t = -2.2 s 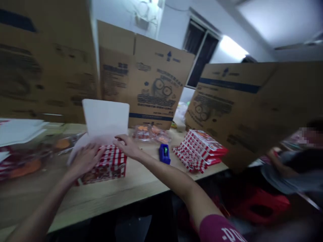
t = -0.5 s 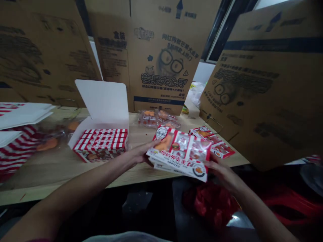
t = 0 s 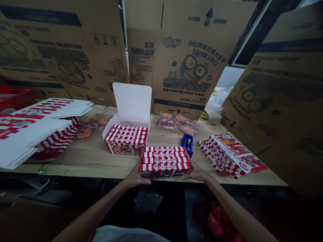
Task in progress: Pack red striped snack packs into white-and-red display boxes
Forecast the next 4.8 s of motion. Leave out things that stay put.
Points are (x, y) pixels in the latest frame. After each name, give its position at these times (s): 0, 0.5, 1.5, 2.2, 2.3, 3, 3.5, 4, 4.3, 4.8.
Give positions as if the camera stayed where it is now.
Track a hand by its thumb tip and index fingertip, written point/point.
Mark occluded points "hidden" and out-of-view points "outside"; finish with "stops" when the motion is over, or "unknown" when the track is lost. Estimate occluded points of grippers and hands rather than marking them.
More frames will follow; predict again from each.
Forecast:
stack of red striped snack packs: (165, 161) (167, 159) (162, 160) (162, 163) (163, 163) (123, 104) (123, 114) (129, 116) stops
left hand: (150, 182)/(147, 153) (155, 170)/(147, 150) (155, 172)/(147, 151) (157, 175)/(144, 150) (157, 175)/(145, 150) (139, 136)/(134, 128) (138, 139)/(133, 130) (138, 140)/(133, 130) (137, 140)/(133, 132) (137, 140)/(133, 134)
right hand: (182, 177)/(178, 153) (183, 177)/(178, 159) (174, 172)/(164, 150) (175, 174)/(164, 148) (174, 173)/(164, 149) (138, 112)/(132, 86) (128, 110)/(123, 106) (134, 113)/(128, 104) (135, 114)/(129, 104) (136, 118)/(129, 105)

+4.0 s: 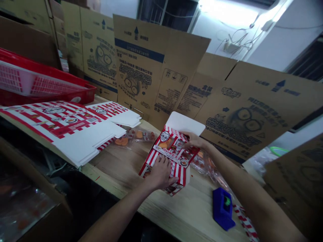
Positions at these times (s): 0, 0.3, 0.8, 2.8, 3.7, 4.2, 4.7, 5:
white-and-red display box: (168, 171) (168, 171) (168, 171) (173, 174) (175, 195) (175, 189) (172, 188) (176, 188)
stack of red striped snack packs: (176, 147) (176, 147) (176, 148) (173, 167) (173, 167) (173, 167) hidden hidden
left hand: (180, 178)/(172, 161) (179, 178)/(172, 163) (180, 178)/(172, 166) (159, 153)/(160, 148) (159, 171)/(160, 163) (162, 165)/(163, 147) unknown
right hand: (183, 146)/(177, 133) (183, 148)/(177, 133) (182, 151)/(177, 134) (197, 167)/(189, 162) (191, 177)/(188, 174) (189, 174)/(190, 163) (193, 182)/(188, 171) (189, 192)/(181, 186)

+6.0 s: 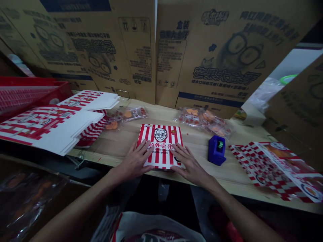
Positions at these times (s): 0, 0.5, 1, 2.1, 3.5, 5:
white-and-red display box: (160, 147) (160, 147) (161, 148) (159, 147) (162, 145) (162, 137)
left hand: (152, 165)/(154, 148) (151, 162)/(154, 148) (148, 157)/(153, 148) (162, 173)/(166, 155) (156, 162)/(161, 157) (158, 148)/(161, 145)
right hand: (172, 168)/(169, 150) (171, 164)/(169, 150) (176, 159)/(169, 149) (174, 169)/(169, 156) (179, 163)/(178, 154) (224, 153)/(220, 154)

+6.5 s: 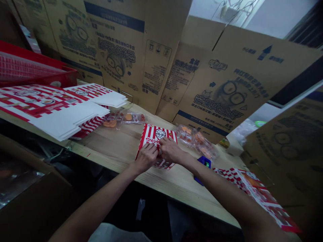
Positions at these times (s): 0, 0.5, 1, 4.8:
left hand: (161, 156)/(157, 154) (160, 155)/(157, 154) (160, 155)/(157, 154) outside
right hand: (161, 152)/(162, 152) (163, 150)/(164, 145) (158, 164)/(166, 139) unknown

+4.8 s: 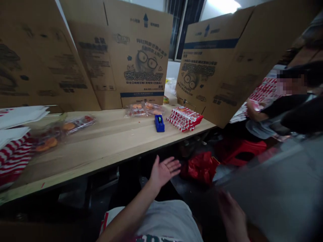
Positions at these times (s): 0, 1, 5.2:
stack of large flat display box blanks: (18, 122) (18, 122) outside
left hand: (161, 157)/(178, 162) (80, 141)/(100, 127) outside

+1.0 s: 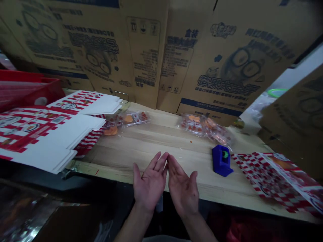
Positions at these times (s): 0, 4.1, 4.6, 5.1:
stack of large flat display box blanks: (50, 129) (50, 92) (68, 126) (57, 132)
bunch of flat red striped snack cartons: (90, 140) hidden (140, 161) (160, 173)
left hand: (136, 162)/(160, 153) outside (42, 148)/(39, 140) (150, 173)/(148, 164)

